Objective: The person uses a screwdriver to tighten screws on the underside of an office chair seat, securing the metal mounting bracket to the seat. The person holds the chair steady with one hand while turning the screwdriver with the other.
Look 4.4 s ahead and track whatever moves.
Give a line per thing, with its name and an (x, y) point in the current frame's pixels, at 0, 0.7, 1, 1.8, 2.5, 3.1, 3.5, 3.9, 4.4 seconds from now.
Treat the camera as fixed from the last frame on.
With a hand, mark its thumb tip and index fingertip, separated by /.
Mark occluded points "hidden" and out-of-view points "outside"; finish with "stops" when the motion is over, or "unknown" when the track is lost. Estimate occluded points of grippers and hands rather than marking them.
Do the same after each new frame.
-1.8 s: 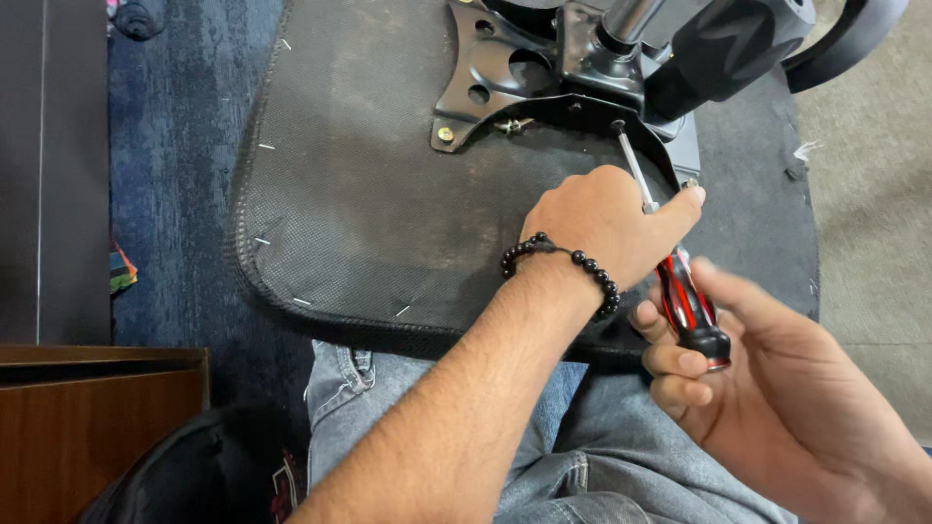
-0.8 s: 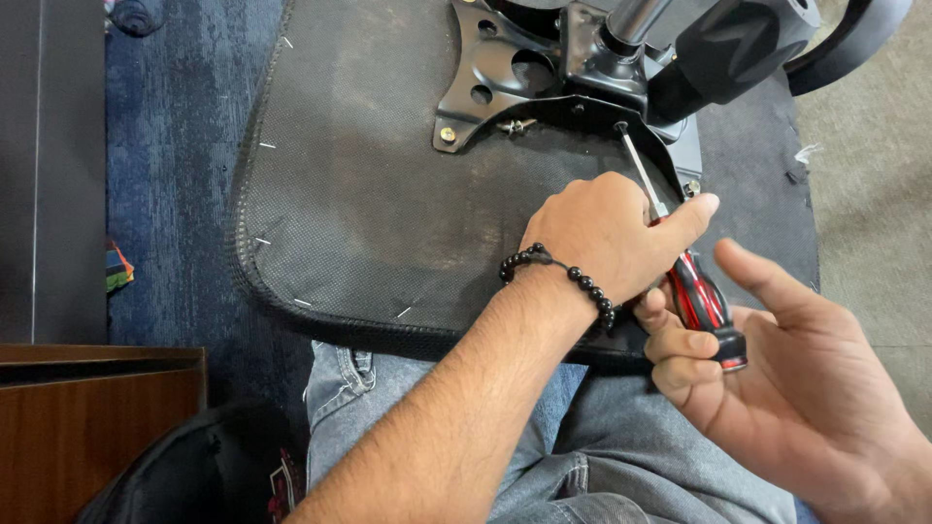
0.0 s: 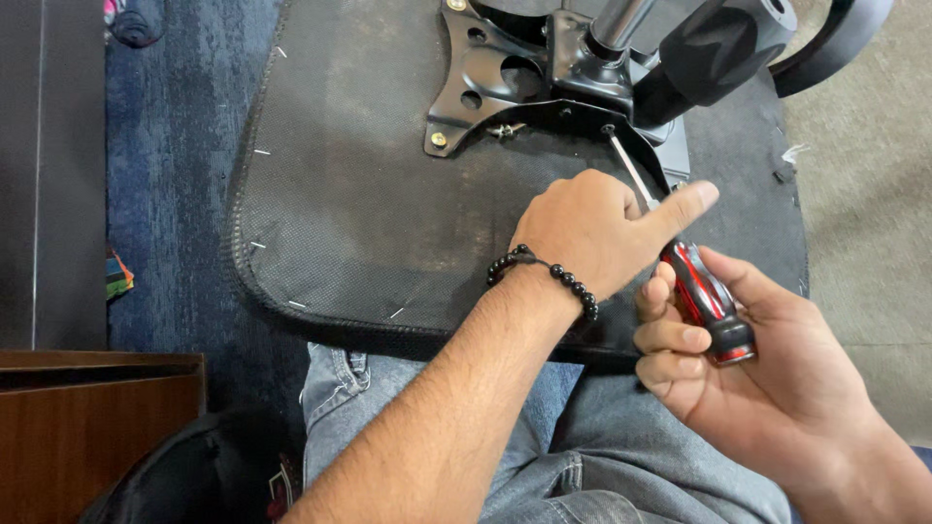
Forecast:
red and black screwdriver: (676, 255) (674, 253) (666, 258) (672, 253) (661, 264) (661, 246) (674, 269) (636, 270) (646, 266)
left hand: (704, 204)/(624, 264) (705, 225)/(616, 276) (695, 227)/(623, 261) (699, 219)/(621, 265) (692, 223)/(623, 258) (681, 226)/(632, 250) (701, 231)/(649, 262) (676, 218)/(626, 239) (682, 234)/(617, 264)
right hand: (708, 249)/(661, 280) (710, 249)/(658, 293) (690, 256)/(665, 293) (699, 258)/(661, 280) (681, 267)/(653, 304) (662, 279)/(658, 279) (702, 268)/(640, 285) (660, 291)/(645, 307) (681, 290)/(639, 309)

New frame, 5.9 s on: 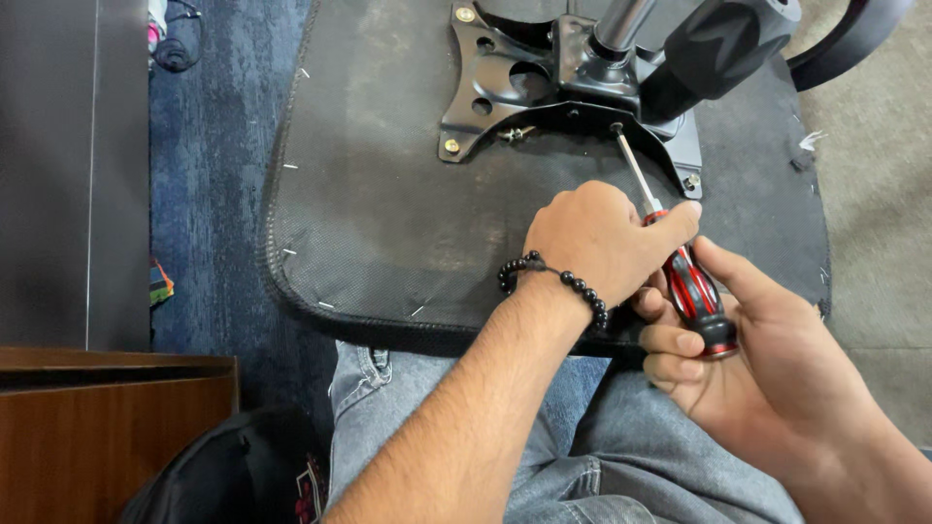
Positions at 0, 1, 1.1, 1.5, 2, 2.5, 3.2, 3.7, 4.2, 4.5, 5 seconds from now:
left hand: (696, 216)/(633, 261) (712, 221)/(640, 277) (706, 219)/(643, 279) (698, 215)/(637, 281) (708, 207)/(640, 275) (715, 212)/(633, 280) (708, 220)/(646, 269) (706, 222)/(642, 263) (692, 198)/(630, 254) (699, 188)/(634, 262) (693, 186)/(635, 255)
right hand: (702, 247)/(663, 286) (723, 260)/(696, 285) (724, 259)/(693, 286) (713, 268)/(678, 302) (738, 256)/(687, 297) (744, 265)/(684, 291) (722, 268)/(666, 290) (705, 274)/(657, 316) (685, 270)/(656, 313) (713, 247)/(700, 277) (712, 245)/(679, 281)

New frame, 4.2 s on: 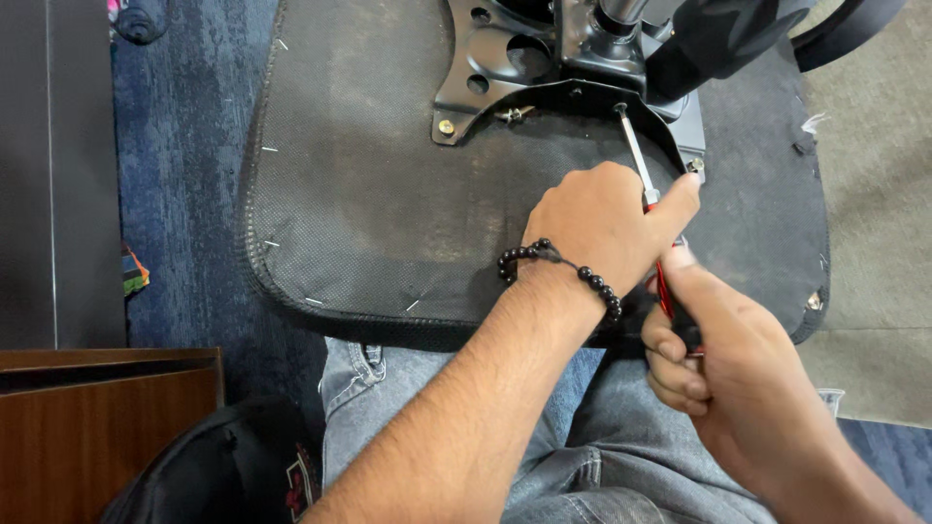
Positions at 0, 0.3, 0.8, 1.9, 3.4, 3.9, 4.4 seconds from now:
red and black screwdriver: (664, 240) (686, 229) (684, 235) (676, 242) (674, 237) (675, 237) (682, 239)
left hand: (702, 183)/(634, 241) (711, 173)/(639, 250) (705, 171)/(640, 242) (708, 193)/(638, 248) (709, 193)/(639, 243) (713, 198)/(638, 243) (716, 200)/(642, 244)
right hand: (692, 259)/(661, 303) (726, 235)/(714, 267) (722, 233)/(689, 271) (707, 241)/(660, 278) (705, 248)/(672, 303) (708, 261)/(670, 287) (724, 260)/(673, 303)

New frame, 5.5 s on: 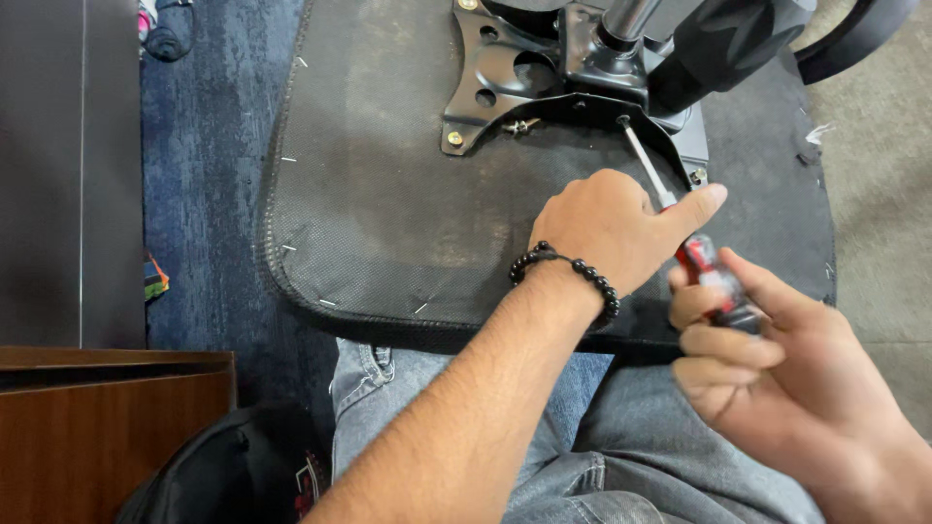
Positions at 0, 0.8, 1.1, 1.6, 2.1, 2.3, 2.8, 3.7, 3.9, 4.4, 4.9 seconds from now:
left hand: (717, 204)/(636, 253) (706, 196)/(640, 247) (706, 191)/(644, 254) (720, 202)/(637, 257) (722, 200)/(633, 255) (725, 207)/(633, 270) (719, 212)/(635, 270) (714, 209)/(648, 252) (718, 197)/(669, 253) (713, 201)/(657, 258) (702, 195)/(642, 243)
right hand: (725, 263)/(685, 277) (720, 258)/(665, 291) (725, 258)/(668, 290) (714, 254)/(670, 309) (703, 266)/(675, 303) (737, 241)/(689, 286) (728, 246)/(671, 302) (712, 277)/(678, 299) (729, 244)/(684, 282) (715, 252)/(702, 270) (708, 276)/(678, 289)

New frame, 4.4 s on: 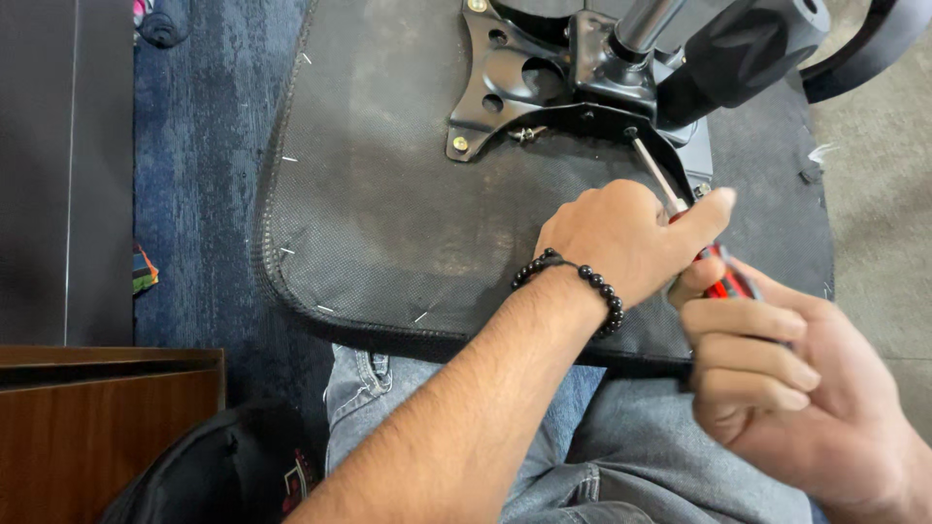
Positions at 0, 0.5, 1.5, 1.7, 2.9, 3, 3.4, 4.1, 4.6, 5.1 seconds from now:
red and black screwdriver: (703, 250) (681, 251) (678, 254) (681, 250) (677, 258) (685, 253) (674, 259) stops
left hand: (724, 210)/(661, 264) (713, 204)/(648, 249) (713, 212)/(645, 253) (712, 211)/(645, 255) (719, 213)/(647, 256) (717, 209)/(648, 254) (715, 213)/(647, 260) (713, 212)/(638, 263) (714, 210)/(655, 269) (713, 214)/(643, 264)
right hand: (723, 262)/(712, 281) (713, 286)/(680, 297) (703, 285)/(665, 313) (718, 276)/(647, 319) (708, 282)/(672, 322) (715, 273)/(674, 308) (711, 276)/(668, 313) (709, 269)/(652, 302) (709, 279)/(657, 310) (708, 275)/(660, 306)

